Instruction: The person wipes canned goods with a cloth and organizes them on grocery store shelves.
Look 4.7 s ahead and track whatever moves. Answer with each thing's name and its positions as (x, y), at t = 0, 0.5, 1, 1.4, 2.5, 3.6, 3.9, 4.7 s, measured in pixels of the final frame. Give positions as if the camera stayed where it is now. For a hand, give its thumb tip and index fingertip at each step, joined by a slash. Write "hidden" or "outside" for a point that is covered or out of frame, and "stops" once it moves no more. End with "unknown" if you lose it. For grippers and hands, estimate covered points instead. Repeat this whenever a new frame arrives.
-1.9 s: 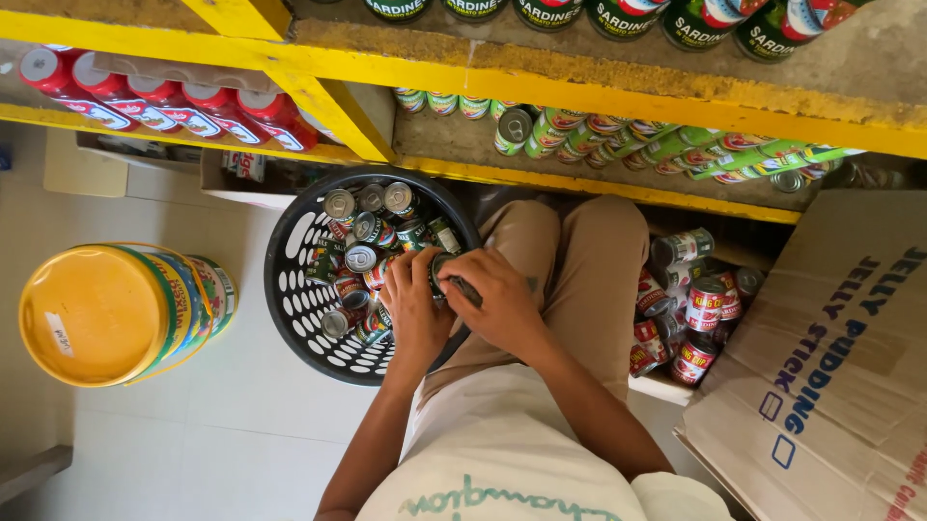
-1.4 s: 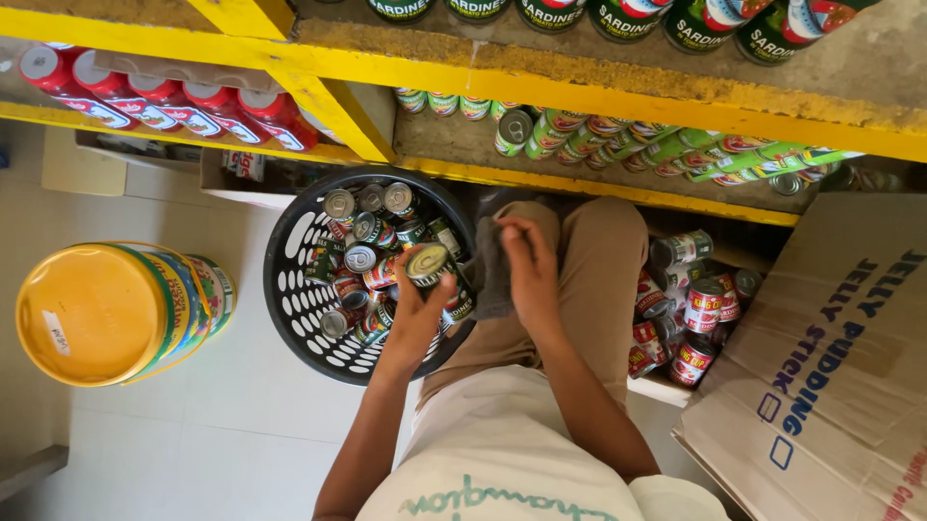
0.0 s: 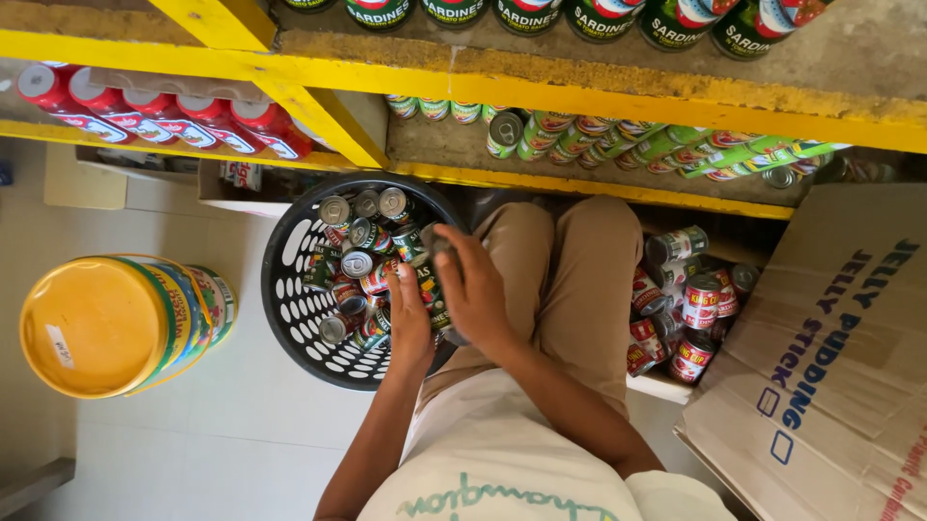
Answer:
gray cloth: (442, 260) (423, 258) (453, 286) (458, 282) (456, 272) (459, 267) (459, 267) (458, 288)
left hand: (399, 271)/(402, 261) (394, 264)/(415, 262) (400, 266)/(418, 265) (409, 264)/(413, 249) (425, 269)/(426, 256) (447, 275)/(413, 258) (439, 279)/(417, 268) (448, 298)/(423, 259)
right hand: (444, 255)/(442, 230) (421, 272)/(421, 237) (459, 240)/(445, 234) (458, 243)/(451, 234) (469, 246)/(451, 251) (459, 258)/(456, 249) (464, 256)/(452, 246) (471, 257)/(444, 260)

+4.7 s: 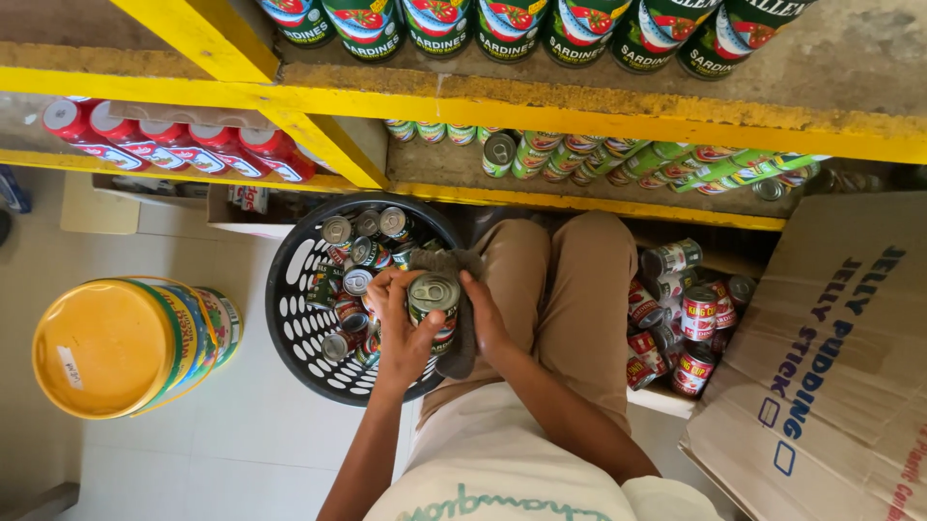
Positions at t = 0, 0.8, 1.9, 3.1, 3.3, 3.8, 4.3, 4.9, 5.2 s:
green sardine can: (433, 304) (425, 290) (388, 287) (373, 297) (374, 292) (361, 295) (366, 297) (361, 290) (333, 300)
gray cloth: (458, 304) (459, 299) (442, 336) (437, 325) (437, 324) (428, 332) (426, 324) (423, 305) (409, 274)
left hand: (446, 313)/(422, 276) (456, 294)/(408, 270) (355, 274)/(353, 262) (335, 291)/(355, 274) (339, 288)/(356, 275) (329, 294)/(344, 277) (329, 296)/(343, 278) (345, 287)/(336, 280) (347, 292)/(320, 290)
right hand: (470, 274)/(444, 277) (468, 271)/(449, 271) (436, 305)/(429, 295) (414, 309)/(409, 305) (418, 306)/(414, 305) (405, 316)/(403, 314) (405, 306)/(396, 307) (416, 284)/(412, 277) (401, 264)/(414, 253)

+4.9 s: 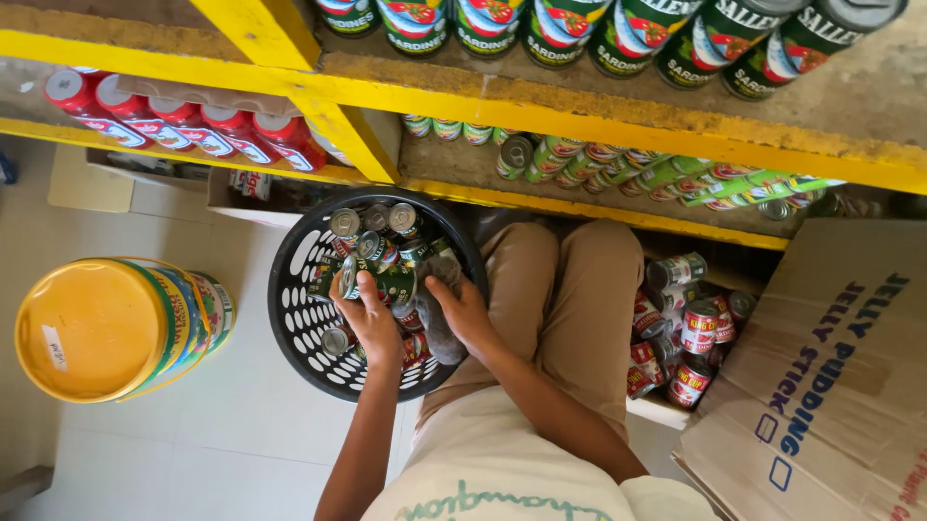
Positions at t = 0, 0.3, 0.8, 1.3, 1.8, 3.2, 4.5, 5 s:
green sardine can: (375, 282) (345, 290) (370, 277) (439, 279) (703, 100) outside outside outside
gray cloth: (439, 301) (422, 269) (417, 275) (432, 274) (464, 272) stops
left hand: (361, 278)/(349, 270) (361, 283)/(331, 280) (396, 278)/(358, 258) (468, 301)/(427, 244) (745, 169)/outside outside outside outside
right hand: (430, 279)/(425, 272) (413, 257)/(425, 248) (418, 290)/(424, 249) (452, 314)/(448, 255) (657, 177)/(727, 80) outside outside outside

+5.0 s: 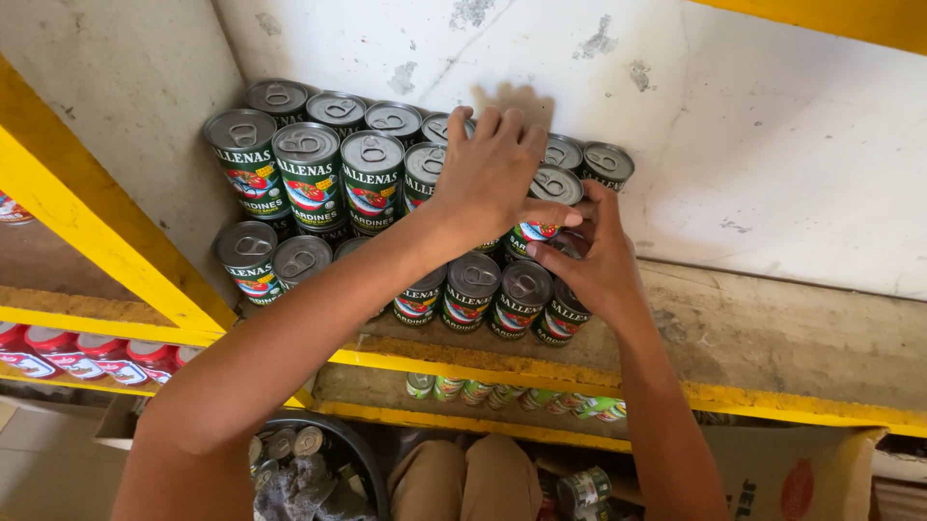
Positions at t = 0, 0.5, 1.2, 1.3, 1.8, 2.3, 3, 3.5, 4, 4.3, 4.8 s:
gray cloth: (301, 489) (301, 489) (301, 489) (301, 489) (212, 501) (264, 513) (268, 518) outside outside outside outside
green sardine can: (156, 457) (156, 457) (156, 457) (156, 457) (156, 457) (217, 439) (219, 514) outside outside outside outside
left hand: (575, 223)/(532, 134) (437, 341)/(424, 310) (289, 445)/(282, 434) (280, 470)/(272, 455) (299, 520)/(283, 502) (277, 425)/(236, 419) (276, 465)/(267, 452) (291, 486)/(291, 469) (240, 482)/(252, 475) (248, 487)/(281, 476) (291, 479)/(329, 464)
right hand: (535, 250)/(580, 185) (607, 259)/(657, 221) (330, 438)/(329, 428) (315, 455)/(318, 439) (302, 469)/(295, 439) (367, 444)/(347, 433) (389, 435)/(337, 425) (334, 455)/(321, 435) (363, 443)/(352, 431) (316, 481)/(299, 452) (337, 481)/(356, 437)

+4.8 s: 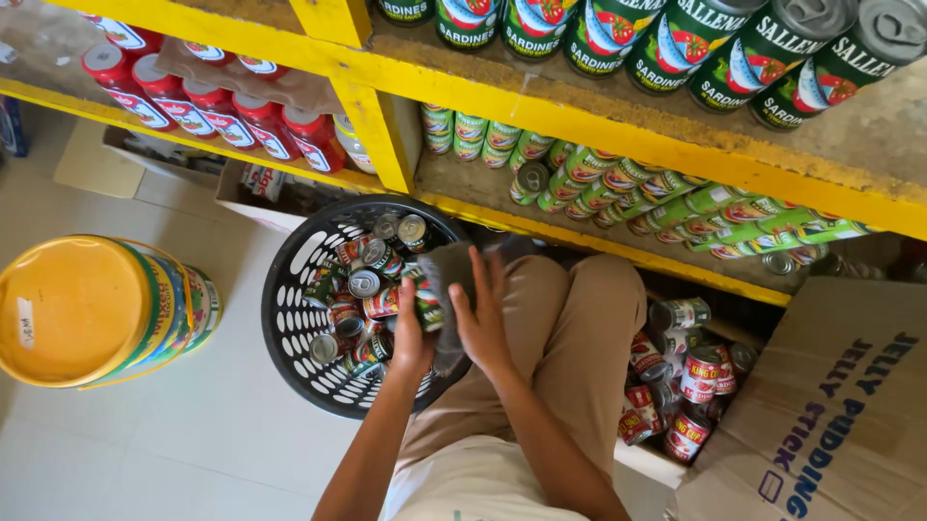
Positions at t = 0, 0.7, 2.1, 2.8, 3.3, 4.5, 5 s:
gray cloth: (452, 289) (443, 300) (460, 304) (455, 325) (467, 329) (450, 312) (453, 306)
green sardine can: (422, 297) (426, 280) (441, 293) (434, 283) (484, 276) (428, 267) (423, 265)
left hand: (406, 282)/(436, 277) (417, 285)/(411, 270) (416, 293)/(414, 279) (423, 297)/(405, 277) (449, 297)/(423, 274) (416, 281)/(410, 262) (416, 279)/(410, 259)
right hand: (458, 283)/(474, 248) (439, 288)/(452, 255) (457, 274)/(454, 257) (445, 286)/(434, 265) (473, 283)/(447, 280) (460, 267)/(438, 268) (464, 258)/(435, 268)

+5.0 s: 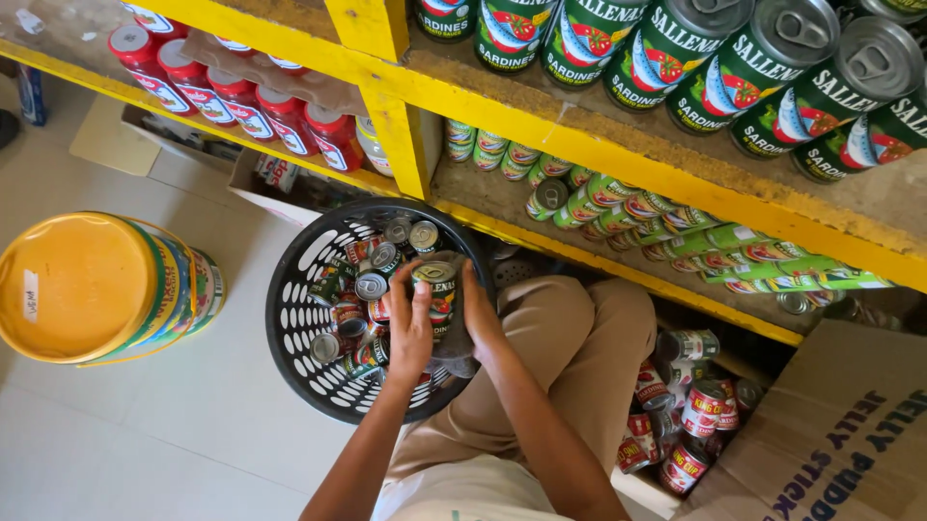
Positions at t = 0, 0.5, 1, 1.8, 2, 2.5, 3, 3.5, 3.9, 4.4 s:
gray cloth: (458, 316) (458, 316) (450, 320) (459, 348) (459, 346) (451, 291) (442, 301) (464, 309) stops
green sardine can: (435, 291) (431, 291) (426, 294) (452, 301) (453, 299) (428, 279) (418, 295) (440, 299) (433, 301) (420, 303)
left hand: (422, 285)/(416, 264) (436, 286)/(424, 272) (426, 284)/(419, 274) (454, 293)/(437, 270) (446, 288)/(429, 270) (427, 285)/(413, 270) (415, 295)/(401, 278) (437, 305)/(419, 283) (427, 297)/(426, 277) (418, 300)/(410, 291)
right hand: (471, 264)/(441, 272) (466, 271)/(457, 273) (458, 279)/(446, 264) (482, 274)/(447, 274) (489, 275)/(456, 276) (450, 301)/(458, 270) (445, 313)/(450, 278) (476, 288)/(461, 264) (464, 300)/(454, 275) (443, 328)/(451, 291)

